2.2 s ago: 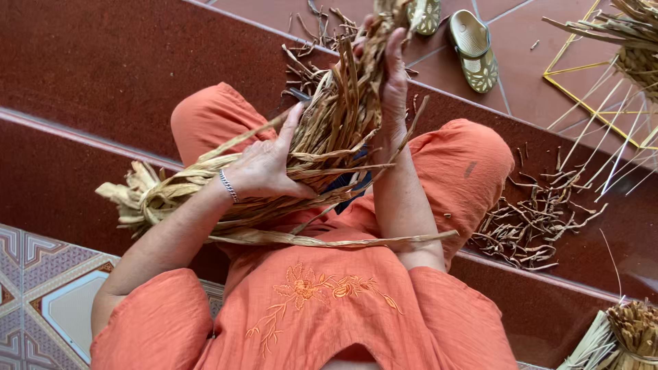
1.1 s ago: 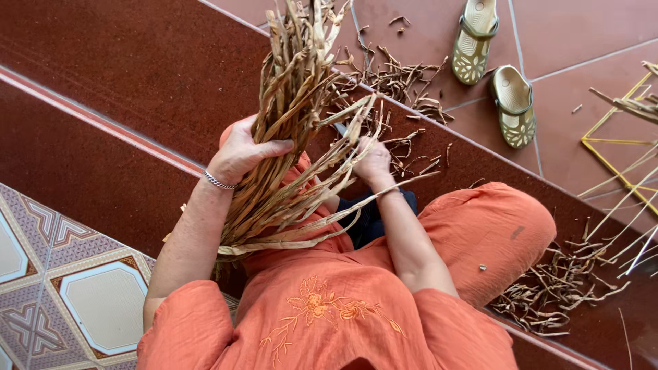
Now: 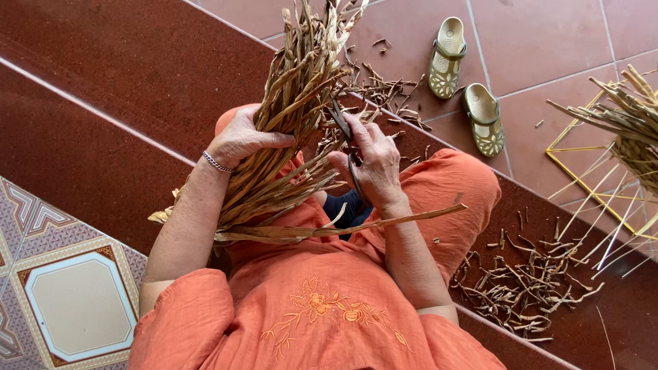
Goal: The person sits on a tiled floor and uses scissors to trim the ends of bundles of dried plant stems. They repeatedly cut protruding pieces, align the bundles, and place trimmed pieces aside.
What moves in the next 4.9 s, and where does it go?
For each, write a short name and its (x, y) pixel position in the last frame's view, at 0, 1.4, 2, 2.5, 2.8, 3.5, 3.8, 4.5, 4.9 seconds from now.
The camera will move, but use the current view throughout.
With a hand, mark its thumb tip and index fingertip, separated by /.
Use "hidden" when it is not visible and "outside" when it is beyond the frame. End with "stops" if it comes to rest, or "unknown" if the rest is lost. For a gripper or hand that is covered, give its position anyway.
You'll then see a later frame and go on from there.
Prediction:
tied bundle of dried plant stems: (276, 144) (274, 148) (277, 148) (280, 151) (281, 152) (288, 153) stops
black metal scissors: (349, 144) (358, 135) (359, 131) (365, 138) (381, 135) (417, 109) (417, 112) (413, 121) (419, 125)
left hand: (291, 140)/(294, 115) (294, 146)/(298, 111) (298, 151)/(303, 117) (299, 156)/(306, 124) (299, 159)/(308, 132) stops
right hand: (327, 153)/(348, 110) (344, 147)/(352, 119) (349, 139)/(353, 112) (368, 150)/(350, 123) (386, 140)/(365, 111) (387, 120)/(423, 77) (400, 112)/(415, 87) (398, 129)/(413, 103) (403, 136)/(417, 104)

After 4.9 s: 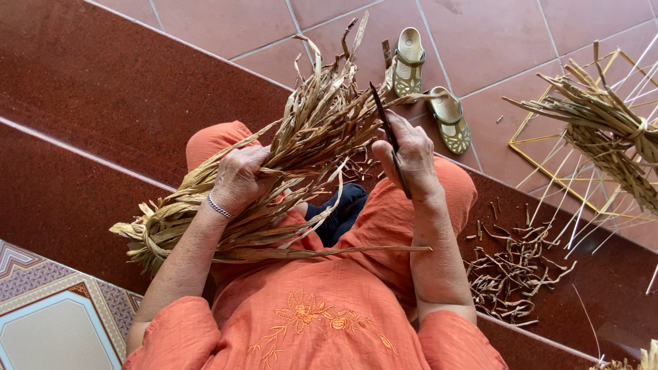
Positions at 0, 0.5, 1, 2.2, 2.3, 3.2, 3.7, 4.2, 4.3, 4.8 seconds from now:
tied bundle of dried plant stems: (265, 166) (266, 167) (268, 172) (269, 183) (269, 184) (266, 193) (268, 193) (252, 168) (240, 165) (232, 170)
black metal scissors: (387, 128) (389, 131) (393, 151) (406, 88) (404, 86) (384, 114) (382, 115) (448, 76) (477, 86) (362, 155)
left hand: (280, 172)/(280, 149) (279, 172)/(280, 148) (277, 174)/(281, 148) (280, 187)/(285, 157) (279, 187)/(286, 156) (295, 195)/(287, 159) (298, 198)/(288, 160) (271, 163)/(269, 142) (260, 155)/(264, 135) (225, 144)/(233, 138)
right hand: (372, 140)/(383, 110) (389, 139)/(384, 118) (367, 177)/(391, 125) (381, 84)/(394, 81) (385, 83)/(395, 83) (353, 120)/(374, 122) (351, 118)/(375, 123) (460, 62)/(428, 65) (506, 75)/(457, 64) (371, 148)/(352, 136)

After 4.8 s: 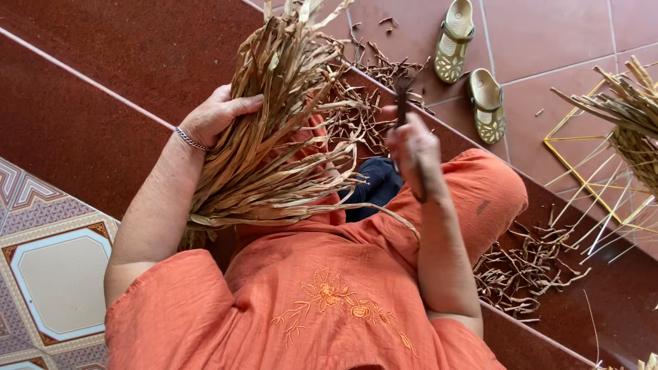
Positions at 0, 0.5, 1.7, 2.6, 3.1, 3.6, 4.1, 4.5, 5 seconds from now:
black metal scissors: (403, 128) (334, 150) (351, 112) (330, 141) (326, 136) (324, 145) (320, 137) (319, 141) (321, 143)
left hand: (259, 99)/(266, 94) (256, 90)/(266, 90) (258, 89)/(269, 88) (248, 84)/(259, 83) stops
right hand: (417, 122)/(393, 108) (319, 152)/(331, 140) (351, 111)/(336, 104) (322, 143)/(322, 129) (307, 149)/(326, 115) (306, 152)/(320, 124) (303, 144)/(320, 119) (311, 148)/(317, 139) (305, 154)/(319, 126)

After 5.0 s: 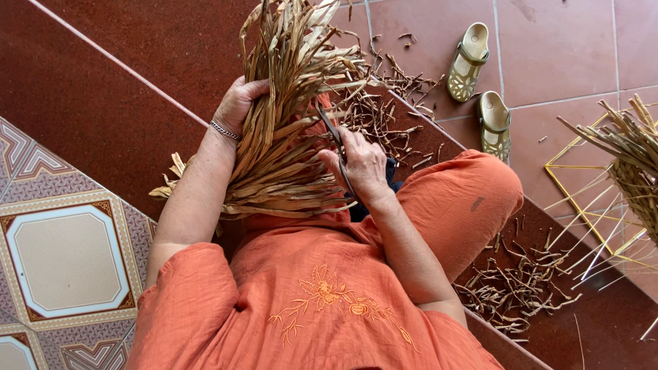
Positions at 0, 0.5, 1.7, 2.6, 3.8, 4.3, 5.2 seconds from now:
black metal scissors: (337, 144) (335, 143) (375, 127) (391, 115) (405, 121) (368, 163) (367, 167)
left hand: (269, 77)/(282, 77) (267, 76)/(280, 77) (262, 79)/(276, 74) (258, 80)/(272, 74) (259, 85)/(270, 82) (281, 87)/(266, 54) (310, 132)/(304, 134)
right hand: (321, 153)/(337, 127) (323, 146)/(335, 133) (367, 124)/(365, 116) (390, 115)/(372, 114) (421, 114)/(384, 116) (354, 158)/(360, 152) (360, 172)/(351, 155)

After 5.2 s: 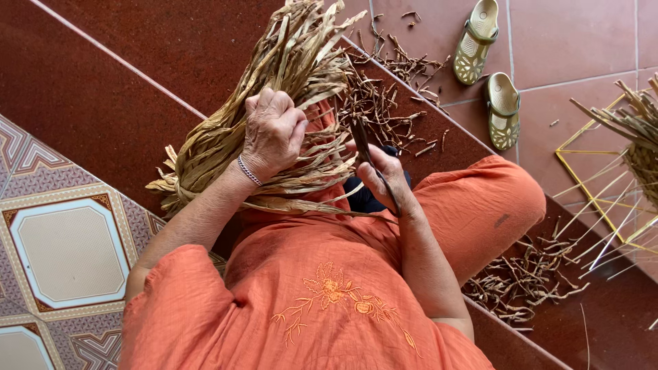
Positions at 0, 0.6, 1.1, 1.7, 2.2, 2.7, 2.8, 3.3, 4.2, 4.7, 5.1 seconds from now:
black metal scissors: (366, 156) (339, 153) (396, 138) (374, 150) (365, 147) (399, 148) (385, 150) (388, 139) (379, 147) (439, 141) (453, 145)
left hand: (306, 121)/(300, 124) (308, 137)/(305, 134) (328, 124)/(325, 122) (327, 118)/(324, 118) (330, 128)/(329, 125) (349, 107)/(343, 109) (350, 101)/(347, 101) (360, 117)/(361, 109) (363, 119)/(363, 114) (323, 116)/(322, 106) (336, 224)/(347, 156)
right hand: (359, 162)/(350, 145) (333, 156)/(336, 143) (398, 140)/(379, 126) (370, 148)/(361, 138) (360, 147)/(359, 136) (415, 158)/(380, 134) (398, 161)/(368, 140) (390, 147)/(371, 132) (385, 147)/(365, 140) (457, 139)/(420, 129) (482, 144)/(435, 130)

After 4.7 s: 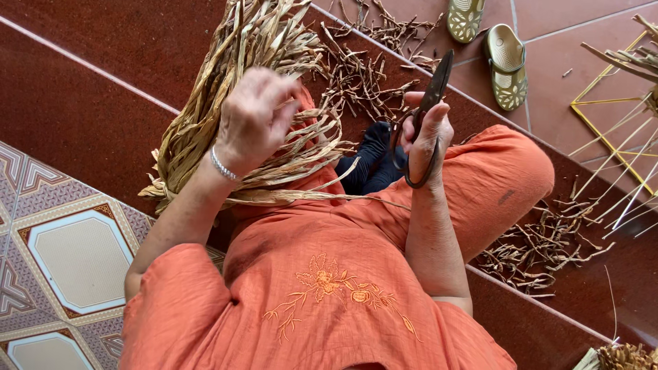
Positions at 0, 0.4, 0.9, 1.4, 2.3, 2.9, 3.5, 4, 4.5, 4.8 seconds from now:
black metal scissors: (427, 111) (442, 114) (524, 119) (485, 119) (357, 145) (348, 144) (349, 146) (345, 148) (344, 145) (365, 131)
left hand: (301, 100)/(297, 90) (332, 210)/(335, 139) (328, 159)/(321, 119) (324, 149)/(321, 142) (308, 108)/(316, 108) (310, 110)/(318, 108) (311, 114)/(320, 112) (308, 110)/(316, 109) (315, 122)/(321, 119) (314, 120)/(320, 117)
right hand: (444, 107)/(407, 101) (472, 110)/(423, 99) (585, 127)/(501, 109) (527, 113)/(466, 100) (341, 146)/(349, 121) (341, 145)/(340, 135) (332, 155)/(343, 122) (328, 156)/(340, 128) (327, 157)/(343, 127) (354, 140)/(357, 120)

